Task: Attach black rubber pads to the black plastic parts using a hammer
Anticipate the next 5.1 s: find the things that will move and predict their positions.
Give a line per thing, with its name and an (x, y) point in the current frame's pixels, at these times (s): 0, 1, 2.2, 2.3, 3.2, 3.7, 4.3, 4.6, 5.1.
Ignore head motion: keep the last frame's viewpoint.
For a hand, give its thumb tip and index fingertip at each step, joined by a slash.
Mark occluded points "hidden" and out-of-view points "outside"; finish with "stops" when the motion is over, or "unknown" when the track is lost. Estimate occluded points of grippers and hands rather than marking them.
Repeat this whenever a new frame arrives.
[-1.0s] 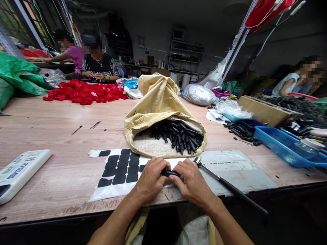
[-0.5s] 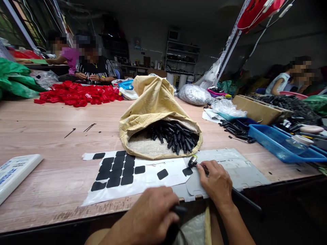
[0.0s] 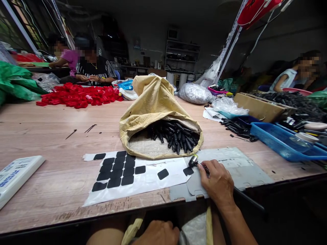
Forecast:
small hammer with black handle: (224, 183) (225, 183) (225, 184) (225, 186) (205, 186) (208, 189) (221, 184) (221, 186) (220, 182)
black tapered plastic part: hidden (149, 139) (166, 168) (166, 169) (166, 170) (167, 171) (166, 168) (165, 166) (173, 190)
left hand: (171, 236)/(179, 242) (148, 143)/(149, 138) (168, 172)/(169, 168) (168, 173)/(169, 170) (165, 174)/(168, 171) (167, 176)/(169, 171) (167, 165)/(167, 174) (164, 159)/(163, 173) (174, 187)/(174, 193)
right hand: (201, 166)/(202, 166) (201, 166)/(202, 166) (202, 165)/(202, 166) (202, 165)/(201, 164) (185, 167)/(180, 160) (189, 168)/(183, 159) (198, 164)/(195, 159) (198, 166)/(195, 162) (198, 166)/(196, 162)

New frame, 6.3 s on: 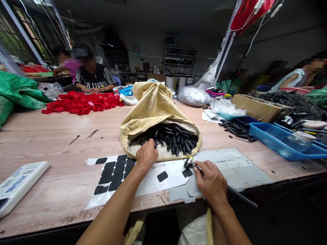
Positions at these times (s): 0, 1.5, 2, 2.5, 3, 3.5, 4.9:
small hammer with black handle: (220, 182) (201, 190) (221, 182) (221, 181) (222, 180) (222, 180) (211, 185)
black tapered plastic part: (154, 145) (165, 174) (164, 173) (165, 173) (168, 179) hidden hidden
black tapered plastic part: (143, 142) (143, 142) (143, 142) (143, 142) (143, 142) (143, 142) (163, 169)
left hand: (155, 149)/(155, 146) (165, 178)/(169, 176) (161, 177)/(165, 171) (166, 177)/(166, 171) (168, 183)/(170, 180) (175, 227)/(180, 216) (164, 173)/(164, 169)
right hand: (197, 168)/(195, 164) (185, 174)/(179, 166) (199, 166)/(196, 163) (199, 168)/(197, 164) (199, 168)/(197, 163) (199, 168)/(197, 164) (193, 167)/(188, 162)

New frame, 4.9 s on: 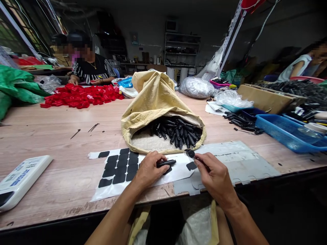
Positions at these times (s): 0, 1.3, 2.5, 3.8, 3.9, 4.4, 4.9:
small hammer with black handle: (219, 178) (214, 174) (222, 174) stops
left hand: (168, 166)/(167, 162) (167, 163)/(168, 163) (166, 164)/(169, 167) (169, 228)/(171, 225) (170, 231)/(173, 228) (172, 138)/(171, 140) (167, 154)/(164, 153)
right hand: (198, 161)/(193, 155) (193, 159)/(188, 154) (171, 166)/(173, 167) (196, 163)/(195, 162) stops

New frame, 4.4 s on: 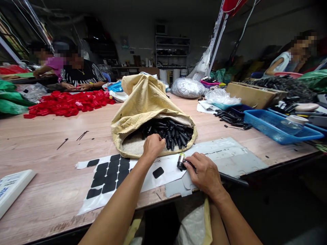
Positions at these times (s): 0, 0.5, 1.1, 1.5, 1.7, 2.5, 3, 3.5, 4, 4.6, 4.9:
small hammer with black handle: (213, 173) (213, 173) (211, 173) (192, 180) (190, 183) (215, 174) (217, 175) (217, 174) (217, 174) (220, 175) (220, 174)
black tapered plastic part: hidden (160, 154) (161, 167) (158, 169) (159, 168) (161, 166) (161, 167) (160, 169) (160, 170) hidden hidden
left hand: (163, 140)/(162, 143) (158, 157)/(155, 157) (158, 171)/(158, 167) (158, 172)/(159, 168) (158, 171)/(157, 171) (156, 168)/(158, 168) (156, 164)/(157, 171) (157, 168)/(159, 171) (159, 173)/(161, 169) (164, 235)/(166, 228) (164, 186)/(169, 180)
right hand: (187, 163)/(186, 162) (187, 164)/(186, 162) (193, 163)/(190, 161) (174, 171)/(167, 162) (172, 173)/(162, 165) (193, 163)/(188, 159) (171, 169)/(168, 158) (161, 171)/(163, 171) (173, 168)/(169, 159) (198, 158)/(198, 160) (198, 158)/(198, 160)

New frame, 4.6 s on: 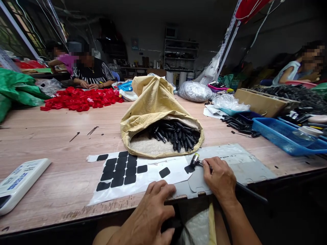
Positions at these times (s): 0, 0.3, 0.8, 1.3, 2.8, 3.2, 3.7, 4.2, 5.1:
small hammer with black handle: (227, 180) (228, 179) (228, 178) (228, 179) (198, 185) (219, 177) (221, 174) stops
black tapered plastic part: hidden hidden hidden (164, 162) (161, 167) (164, 165) (164, 166) (166, 170) hidden
left hand: (170, 234)/(172, 227) (172, 186)/(177, 180) (166, 140)/(163, 140) (166, 164)/(164, 162) (162, 170)/(164, 167) (163, 164)/(164, 167) (163, 162)/(161, 171) (164, 165)/(163, 173) (173, 221)/(174, 216)
right hand: (205, 161)/(204, 163) (205, 162)/(204, 163) (205, 161)/(204, 163) (204, 163)/(203, 161) (179, 167)/(172, 161) (196, 163)/(191, 159) (175, 170)/(173, 160) (167, 173)/(172, 172) (197, 161)/(198, 163)

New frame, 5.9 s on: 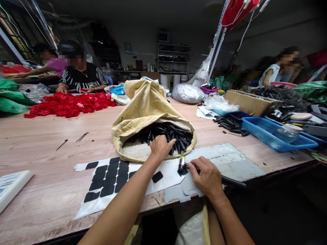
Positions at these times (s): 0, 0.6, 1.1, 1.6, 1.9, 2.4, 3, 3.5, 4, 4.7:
small hammer with black handle: (213, 175) (212, 177) (196, 186) (187, 190) (193, 190) (216, 177) stops
left hand: (175, 140)/(167, 143) (159, 176)/(156, 174) (158, 178)/(160, 174) (158, 178)/(159, 176) (158, 178)/(159, 175) (156, 169)/(156, 178) (157, 170)/(153, 182) (158, 172)/(154, 182) (159, 172)/(156, 182) outside/(164, 239)
right hand: (191, 164)/(192, 166) (191, 167)/(191, 167) (180, 169)/(175, 164) (170, 175)/(163, 169) (175, 174)/(168, 166) (194, 168)/(190, 165) (163, 178)/(162, 174) (163, 179)/(164, 178) (193, 169)/(191, 163) (193, 170)/(191, 166)

